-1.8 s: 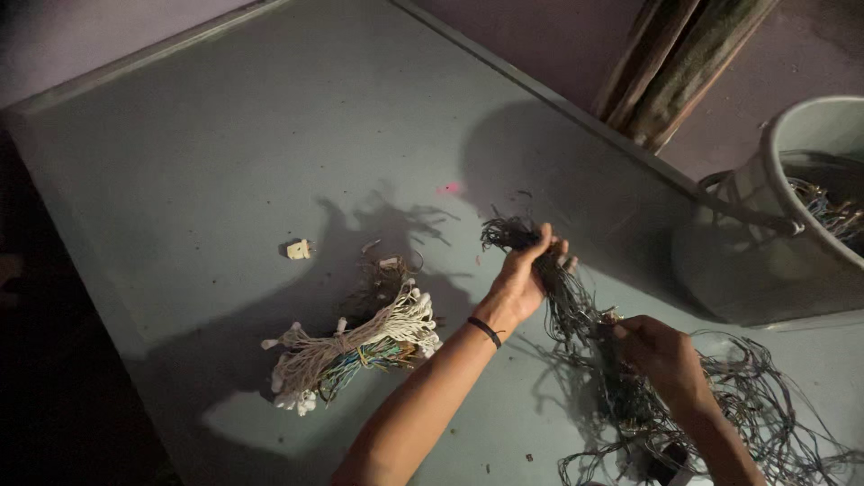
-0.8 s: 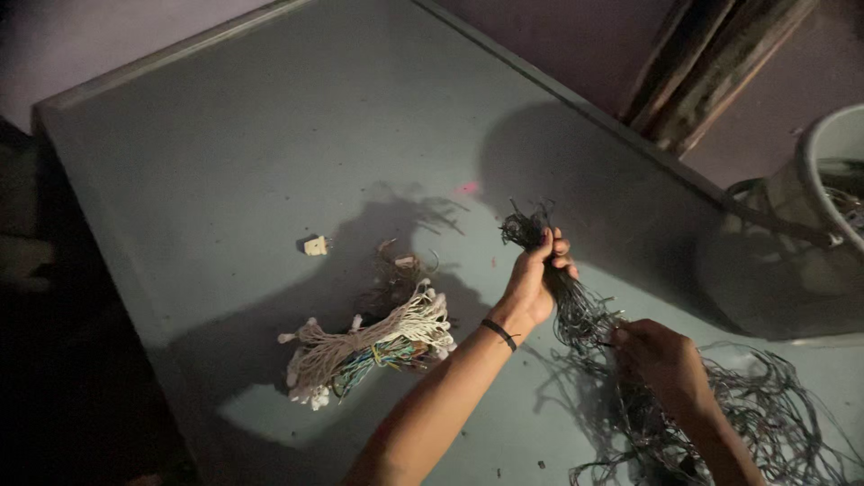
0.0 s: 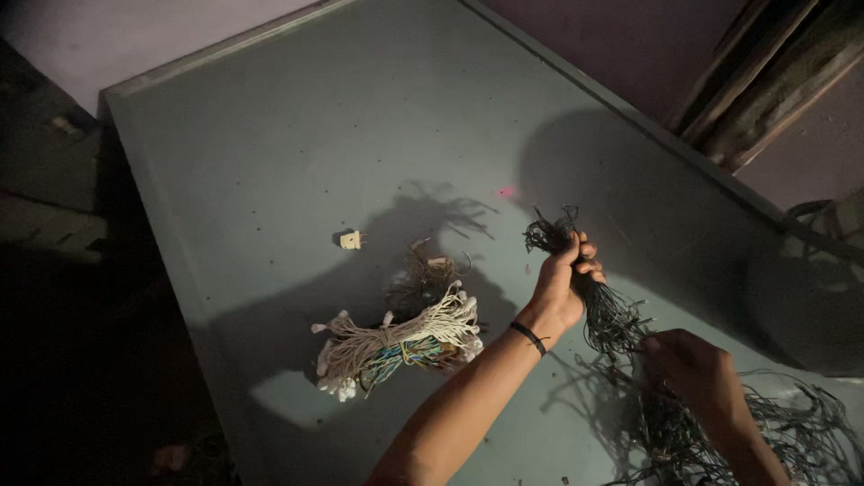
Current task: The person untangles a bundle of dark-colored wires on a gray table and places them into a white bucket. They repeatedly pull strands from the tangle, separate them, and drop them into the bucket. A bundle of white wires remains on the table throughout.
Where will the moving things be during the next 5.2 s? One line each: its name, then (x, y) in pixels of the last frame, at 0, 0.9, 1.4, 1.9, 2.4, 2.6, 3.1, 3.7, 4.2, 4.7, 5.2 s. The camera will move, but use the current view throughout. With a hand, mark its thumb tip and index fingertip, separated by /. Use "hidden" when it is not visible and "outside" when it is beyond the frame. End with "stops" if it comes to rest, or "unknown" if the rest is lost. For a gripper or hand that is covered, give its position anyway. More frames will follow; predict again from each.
bundle of dark string-light wires: (585, 285) (591, 295) (596, 294) (619, 304) (626, 312) (638, 314) (729, 341) (724, 337) (748, 362) (757, 364) (744, 365)
left hand: (573, 233)/(580, 242) (584, 235)/(592, 246) (606, 245)/(612, 255) (627, 256)/(630, 267) (642, 264)/(644, 276) (664, 275)/(668, 287) (770, 360)/(752, 384) (738, 361)/(720, 384) (780, 391)/(720, 401) (783, 398)/(753, 408) (774, 394)/(753, 410)
right hand: (653, 345)/(646, 347) (756, 409)/(696, 404) (763, 407)/(752, 408) (845, 418)/(832, 424) (818, 421)/(818, 420) (803, 413)/(802, 406) (757, 374)/(768, 385) (822, 424)/(805, 433) (837, 395)/(818, 391) (854, 388)/(823, 388) (839, 402)/(813, 397)

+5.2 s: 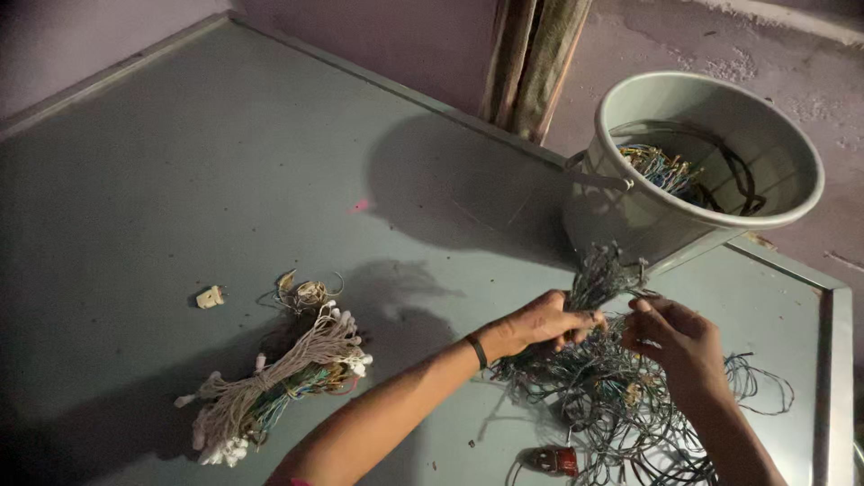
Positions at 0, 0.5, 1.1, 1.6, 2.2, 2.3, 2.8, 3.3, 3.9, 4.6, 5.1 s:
bundle of dark string-light wires: (583, 301) (615, 304) (716, 302) (833, 272) (742, 276) (741, 282) (733, 260) (721, 245) (694, 226) (710, 230) (714, 232)
left hand: (603, 317)/(596, 335) (631, 335)/(629, 337) (728, 329)/(720, 334) outside (807, 273)/(784, 286) (805, 280)/(780, 293) (792, 253)/(780, 271) (782, 242)/(774, 255) (744, 217)/(732, 233) (760, 214)/(760, 212) (757, 199)/(761, 202)
right hand: (647, 307)/(635, 308) (668, 289)/(655, 291) (784, 295)/(767, 288) outside (746, 337)/(735, 332) (745, 334)/(734, 332) (708, 359)/(699, 342) (688, 345)/(684, 328) (756, 321)/(742, 318) (803, 301)/(787, 300) (765, 312)/(743, 312)

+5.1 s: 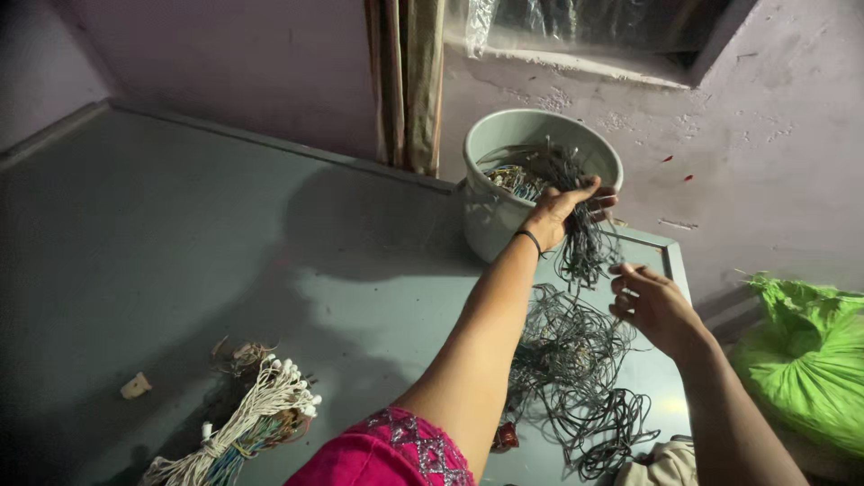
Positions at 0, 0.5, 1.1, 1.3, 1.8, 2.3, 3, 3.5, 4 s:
bundle of dark string-light wires: (578, 213) (588, 216) (604, 240) (615, 253) (600, 207) (601, 229) (617, 228) (584, 206) (610, 210)
left hand: (599, 181)/(603, 183) (617, 194)/(617, 200) (628, 266)/(618, 253) (621, 278)/(609, 276) (635, 210)/(613, 210) (637, 240)/(625, 225) (668, 235)/(630, 245) (622, 209)/(600, 211) (653, 218)/(613, 203)
right hand: (628, 267)/(614, 272) (619, 268)/(606, 277) (616, 283)/(603, 287) (622, 281)/(614, 286) (629, 306)/(623, 310) (638, 288)/(632, 293) (631, 314)/(628, 309) (626, 328)/(624, 315) (625, 282)/(611, 288)

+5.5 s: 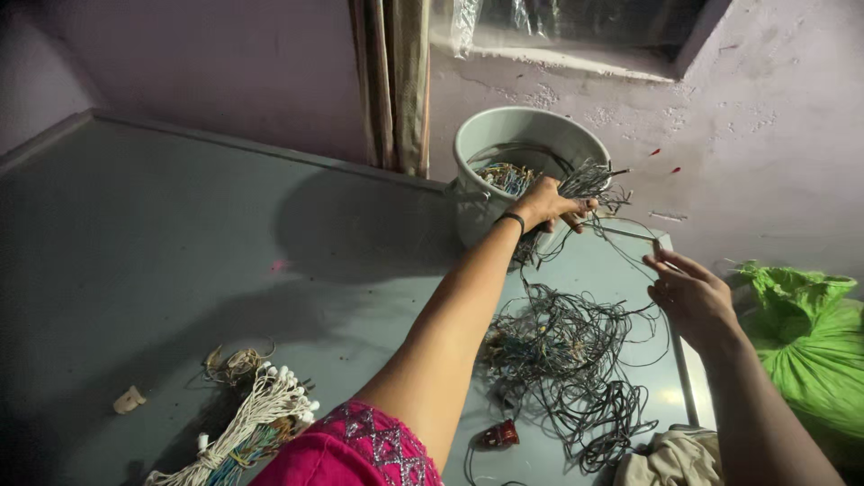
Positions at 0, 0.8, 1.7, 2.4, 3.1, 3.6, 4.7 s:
bundle of dark string-light wires: (564, 203) (575, 210) (566, 219) (579, 222) (578, 226) (577, 243) (578, 225)
left hand: (594, 206)/(588, 205) (600, 220)/(593, 215) (598, 219)/(590, 227) (614, 226)/(600, 219) (589, 240)/(584, 232) (587, 262)/(577, 259) (605, 235)/(595, 244)
right hand: (663, 267)/(660, 252) (609, 270)/(596, 287) (573, 298)/(565, 286) (587, 258)/(581, 257) (599, 275)/(590, 277) (582, 272)/(582, 281) (610, 273)/(608, 282)

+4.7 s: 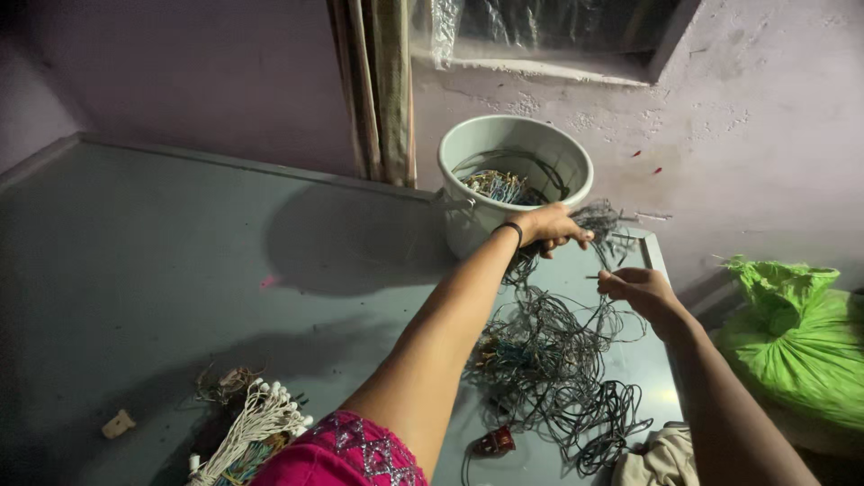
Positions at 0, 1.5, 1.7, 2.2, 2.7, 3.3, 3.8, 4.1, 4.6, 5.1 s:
bundle of dark string-light wires: (567, 229) (595, 239) (594, 236) (560, 203) (571, 200) (579, 210) (567, 194) (566, 199) (575, 206) (580, 233)
left hand: (593, 238)/(584, 248) (617, 261)/(608, 249) (620, 255)/(609, 246) (594, 198)/(579, 200) (605, 201)/(601, 198) (614, 207)/(608, 214) (590, 170)/(588, 185) (590, 175)/(593, 185) (604, 193)/(603, 196) (625, 244)/(602, 252)
right hand: (600, 275)/(599, 285) (625, 249)/(614, 253) (631, 243)/(609, 247) (615, 316)/(602, 314) (603, 247)/(592, 247) (587, 237)/(571, 252) (581, 255)/(579, 260) (592, 248)/(589, 252) (600, 230)/(595, 231) (640, 237)/(637, 239)

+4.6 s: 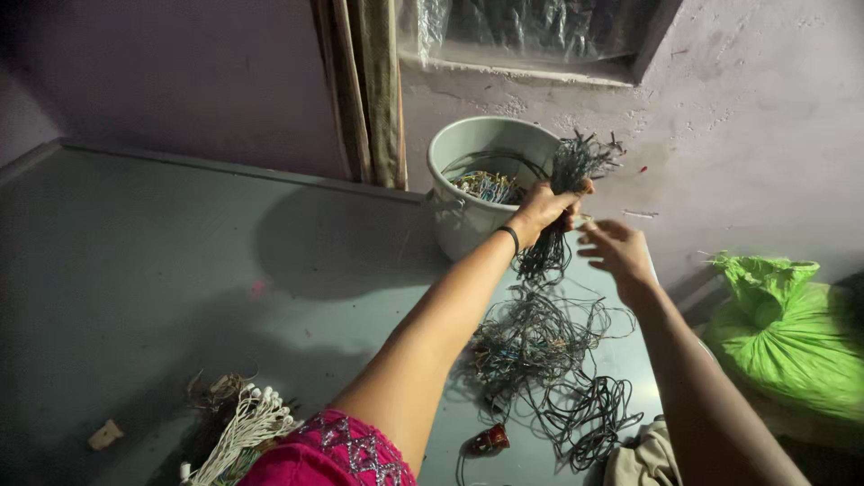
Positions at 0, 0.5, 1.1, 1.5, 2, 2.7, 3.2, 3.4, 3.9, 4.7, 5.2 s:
bundle of dark string-light wires: (562, 203) (568, 230) (567, 221) (577, 209) (576, 213) (563, 169) (557, 171) (553, 179) (553, 170) (566, 170) (555, 172)
left hand: (590, 188)/(589, 192) (611, 238)/(590, 248) (602, 212)/(589, 228) (609, 185)/(604, 201) (605, 210)/(592, 215) (583, 169)/(585, 174) (572, 173)/(576, 173) (572, 178)/(572, 181) (570, 167)/(570, 166) (584, 156)/(587, 162) (572, 163)/(569, 170)
right hand: (587, 226)/(583, 227) (627, 231)/(624, 233) (634, 236)/(626, 250) (570, 235)/(565, 235) (570, 220)/(564, 219) (579, 272)/(572, 264) (578, 262)/(574, 271) (588, 257)/(583, 268) (661, 269)/(654, 273) (569, 264)/(578, 267) (615, 274)/(613, 278)

